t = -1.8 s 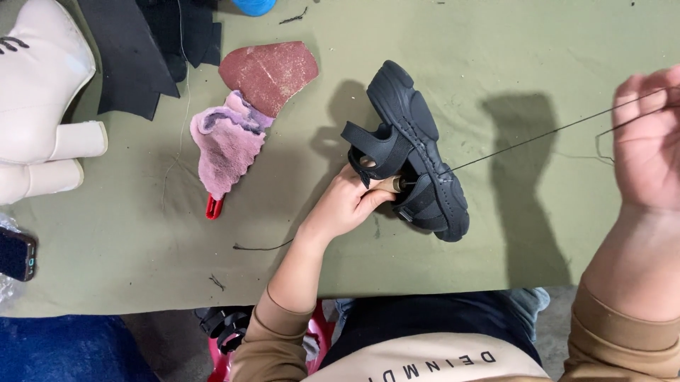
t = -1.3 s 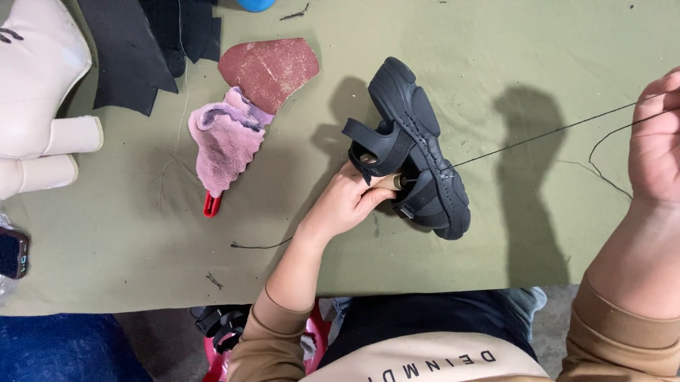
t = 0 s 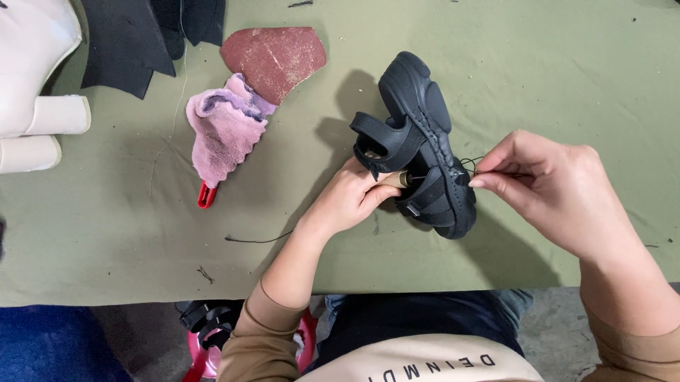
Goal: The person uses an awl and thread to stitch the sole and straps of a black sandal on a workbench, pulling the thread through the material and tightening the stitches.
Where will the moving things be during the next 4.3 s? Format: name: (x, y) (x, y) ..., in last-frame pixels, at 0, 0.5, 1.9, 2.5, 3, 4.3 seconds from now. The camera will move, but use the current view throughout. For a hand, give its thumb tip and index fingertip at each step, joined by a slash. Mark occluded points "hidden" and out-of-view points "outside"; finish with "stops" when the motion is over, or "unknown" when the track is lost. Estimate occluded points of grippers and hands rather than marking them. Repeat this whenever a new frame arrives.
black sandal: (424, 145) (423, 143) (421, 138) (403, 136) (404, 135) (399, 151)
black stitching thread: (467, 166) (452, 165) (451, 144) (291, 213) stops
left hand: (395, 189)/(400, 168) (393, 187)/(396, 171) (398, 186)/(397, 165) (397, 187)/(388, 176) (396, 182)/(393, 187) (402, 196)/(408, 198)
right hand: (474, 185)/(484, 175) (475, 177)/(472, 172) (493, 161)/(473, 158) (451, 176)/(450, 126) (461, 160)/(450, 122) (444, 170)/(443, 135)

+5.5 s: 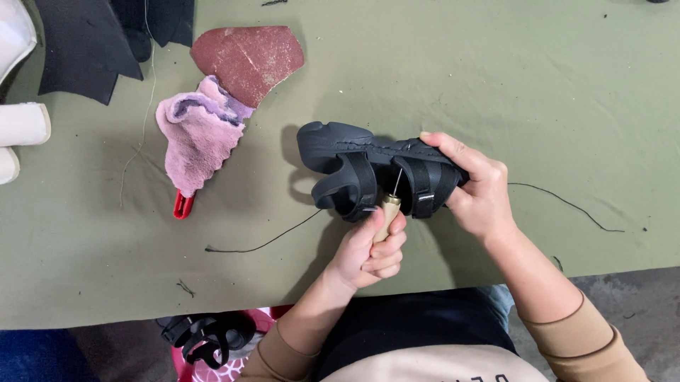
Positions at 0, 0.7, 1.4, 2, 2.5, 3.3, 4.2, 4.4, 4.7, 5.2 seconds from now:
black sandal: (380, 168) (378, 170) (377, 169) (377, 169) (377, 170) (371, 169) (382, 150) (381, 152) (373, 153) (365, 158)
wooden-handled awl: (389, 210) (388, 213) (381, 209) (379, 211) (382, 213) (383, 220) (373, 234) (363, 226) (340, 215) (343, 222)
black stitching thread: (287, 231) (412, 140) (402, 138) (399, 137) (395, 135) (386, 138) (408, 119) (409, 123) (397, 122) (394, 125)
left hand: (381, 208)/(396, 229) (381, 217)/(390, 228) (392, 219)/(379, 214) (389, 224)/(378, 221) (394, 222)/(377, 233) (376, 220)/(386, 238) (377, 237)/(378, 260) (370, 231)/(369, 255) (347, 221)/(343, 243) (351, 229)/(340, 250)
right hand: (426, 174)/(427, 142) (428, 173)/(435, 132) (427, 173)/(437, 127) (425, 173)/(433, 128) (427, 175)/(434, 128) (424, 172)/(435, 126) (422, 168)/(441, 119) (420, 170)/(439, 125) (415, 173)/(429, 131) (407, 180)/(423, 137)

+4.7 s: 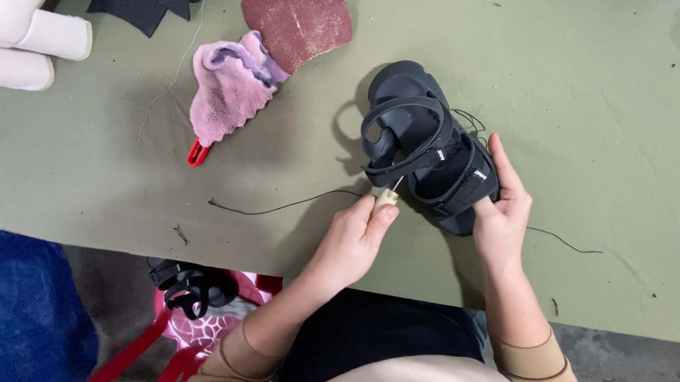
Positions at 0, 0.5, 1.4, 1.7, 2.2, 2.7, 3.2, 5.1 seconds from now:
black sandal: (430, 146) (422, 149) (422, 152) (425, 150) (431, 150) (424, 205) (420, 208) (408, 224)
wooden-handled awl: (385, 199) (392, 205) (404, 216) (356, 228) (104, 138) (433, 86) (438, 95) (439, 168)
black stitching thread: (467, 120) (452, 126) (454, 131) (470, 125) (475, 129) (475, 129) (462, 186) hidden
left hand: (392, 206)/(379, 228) (393, 215)/(374, 234) (395, 224)/(390, 247) (347, 241)/(349, 261) (138, 129)/(128, 111) (433, 98)/(402, 108) (437, 106)/(412, 112) (436, 171)/(405, 163)
right hand: (469, 176)/(496, 138) (459, 182)/(488, 143) (459, 186)/(489, 146) (462, 184)/(493, 144) (468, 195)/(528, 149) (471, 262)/(481, 207) (462, 218)/(461, 207) unknown

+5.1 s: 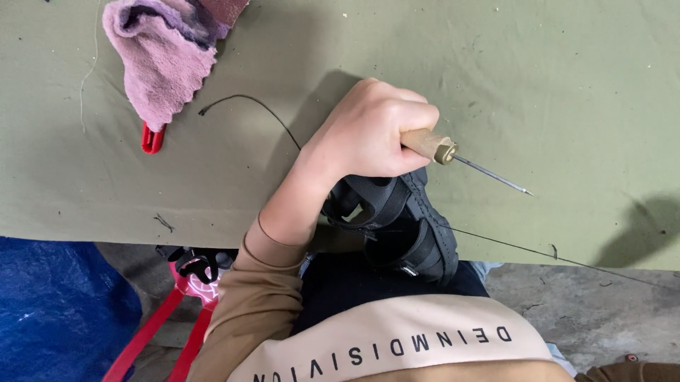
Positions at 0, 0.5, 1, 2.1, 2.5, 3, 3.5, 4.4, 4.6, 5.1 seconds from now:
black sandal: (398, 212) (403, 213) (406, 206) (418, 201) (407, 196) (410, 187) (404, 184) (406, 185) (406, 188) (396, 208)
wooden-handled awl: (433, 146) (434, 141) (423, 117) (427, 108) (392, 46) (427, 93) stops
black stitching thread: hidden hidden (482, 207) (454, 237) (447, 239) (449, 232) (333, 159) (371, 196) (371, 197) (363, 221)
left hand: (431, 139)/(390, 137) (423, 137)/(399, 138) (427, 121)/(393, 122) (454, 99)/(426, 115) (438, 58)/(426, 56) (376, 193)/(349, 245) (403, 223)/(403, 220) (366, 187)/(359, 208) (369, 188)/(360, 206) (358, 211)/(350, 231)

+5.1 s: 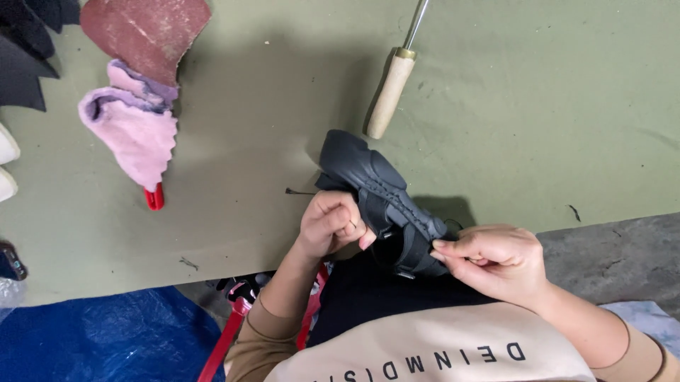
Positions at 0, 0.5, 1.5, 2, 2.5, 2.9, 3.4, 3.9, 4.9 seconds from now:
black sandal: (386, 202) (384, 222) (452, 184) (448, 170) (440, 174) (434, 173) (455, 221) (471, 223) (469, 218)
black stitching thread: (352, 224) (306, 231) (333, 253) (332, 255) (328, 246) (322, 247) (333, 268) stops
left hand: (351, 213)/(350, 234) (268, 243)/(269, 266) (439, 221)/(444, 222) (413, 230)/(446, 208) (399, 201)/(409, 219) (399, 203)/(412, 218) (433, 239)/(425, 162) (446, 238)/(426, 182) (442, 239)/(417, 192)
right hand: (438, 254)/(434, 251) (418, 284)/(424, 255) (484, 250)/(546, 204) (477, 246)/(531, 186) (479, 241)/(494, 192) (476, 242)/(493, 193) (508, 248)/(516, 200) (520, 239)/(536, 232) (527, 243)/(546, 227)

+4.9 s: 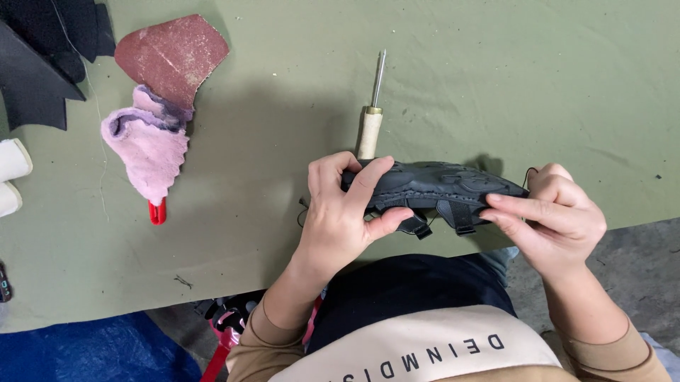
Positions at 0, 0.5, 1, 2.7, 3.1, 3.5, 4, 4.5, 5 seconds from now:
black sandal: (433, 191) (425, 191) (433, 109) (453, 108) (507, 102) (524, 105) (514, 124) (484, 123) (503, 113)
left hand: (411, 209)/(388, 166) (370, 208)/(374, 156) (377, 65)/(453, 31) outside unknown
right hand: (485, 214)/(498, 196) (481, 211)/(491, 207) (450, 185)/(454, 183) (475, 177)/(485, 172) (536, 161)/(545, 157) (552, 161)/(560, 160) (535, 172)/(539, 173) (506, 177)/(516, 174) (529, 181)/(570, 152)

